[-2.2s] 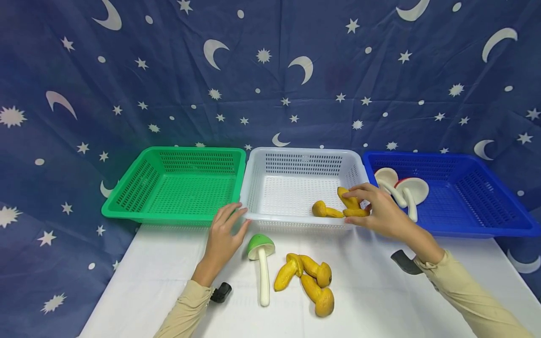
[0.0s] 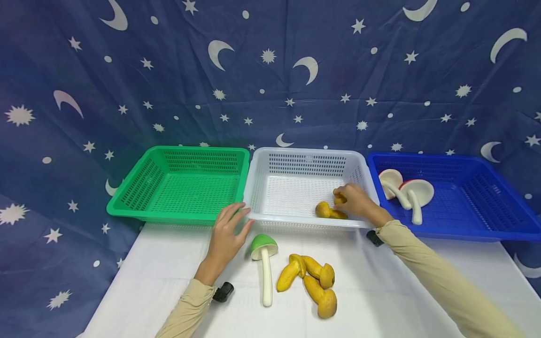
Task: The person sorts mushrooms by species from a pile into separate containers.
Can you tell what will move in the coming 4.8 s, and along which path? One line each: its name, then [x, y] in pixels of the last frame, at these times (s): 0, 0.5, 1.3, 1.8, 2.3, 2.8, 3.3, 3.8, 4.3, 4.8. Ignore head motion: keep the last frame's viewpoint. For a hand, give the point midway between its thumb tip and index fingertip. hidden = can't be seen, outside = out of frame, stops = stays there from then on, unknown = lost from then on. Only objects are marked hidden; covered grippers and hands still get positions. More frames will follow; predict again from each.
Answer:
right hand: [333, 200] [334, 200] [338, 197] [337, 207] [335, 219] [331, 235] [324, 251] [315, 265] [313, 273] [316, 272]

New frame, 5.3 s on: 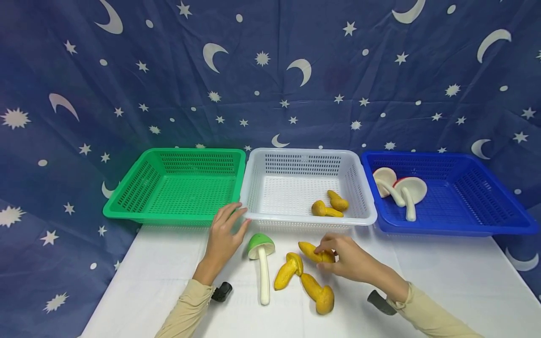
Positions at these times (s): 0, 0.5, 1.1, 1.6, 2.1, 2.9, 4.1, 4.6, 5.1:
yellow toy mushroom: [317, 253] [317, 244] [315, 223] [309, 210] [305, 202] [295, 203] [295, 209] stops
right hand: [315, 260] [317, 252] [316, 231] [309, 217] [305, 208] [296, 208] [294, 206] [298, 207] [300, 212]

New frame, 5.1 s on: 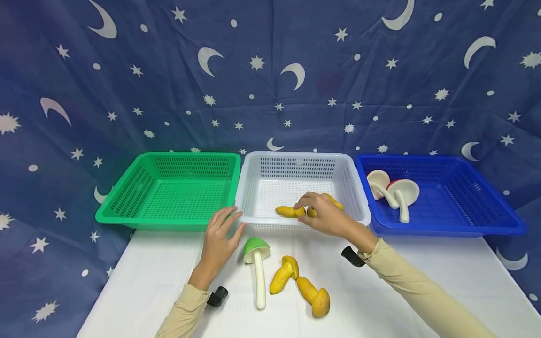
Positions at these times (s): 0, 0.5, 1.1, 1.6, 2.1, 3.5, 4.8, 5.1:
yellow toy mushroom: [314, 297] [314, 297] [314, 297] [314, 297] [314, 297] [321, 248] [309, 201] [307, 195]
right hand: [295, 215] [298, 226] [302, 246] [308, 266] [308, 286] [323, 254] [310, 206] [310, 199]

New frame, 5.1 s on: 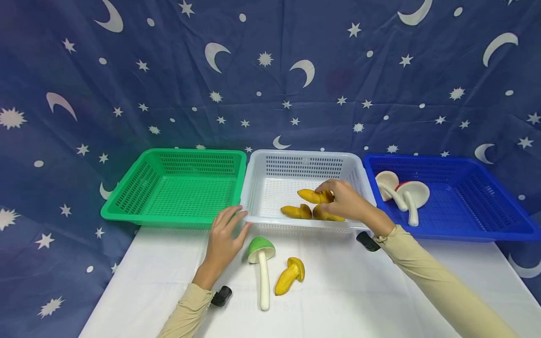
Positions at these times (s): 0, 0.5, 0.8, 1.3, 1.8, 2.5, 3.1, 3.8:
right hand: [317, 199] [314, 197] [312, 198] [313, 196] [311, 199] [306, 224] [300, 250] [290, 268]

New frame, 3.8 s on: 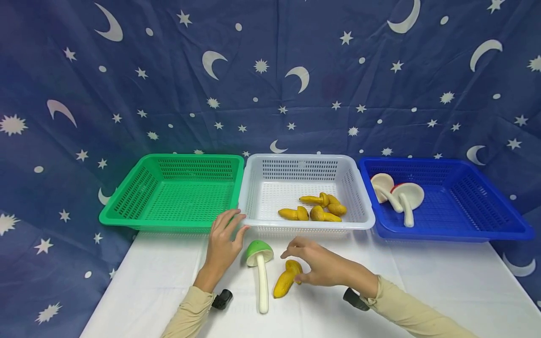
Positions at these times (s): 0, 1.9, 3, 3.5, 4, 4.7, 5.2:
yellow toy mushroom: [287, 279] [292, 256] [295, 225] [292, 211] [289, 197] [284, 192] [285, 197]
right hand: [287, 269] [294, 253] [298, 222] [295, 209] [291, 196] stops

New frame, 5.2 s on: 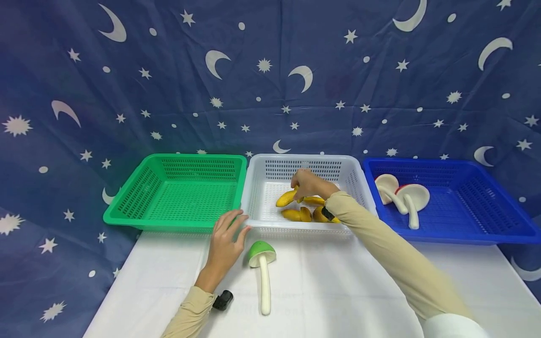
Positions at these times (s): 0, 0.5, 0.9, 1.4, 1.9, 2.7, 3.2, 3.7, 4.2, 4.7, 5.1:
green-capped toy mushroom with white stem: [264, 273] [264, 273] [264, 273] [264, 273] [264, 273] [264, 273] [264, 273] [258, 265] [255, 258] [248, 242] [241, 228]
left hand: [249, 223] [249, 223] [249, 223] [247, 225] [255, 250] [269, 281] [267, 282] [259, 275] [257, 269] [248, 254] [242, 237]
right hand: [291, 194] [296, 193] [303, 190] [319, 196] [335, 206] [366, 215] [366, 215] unknown

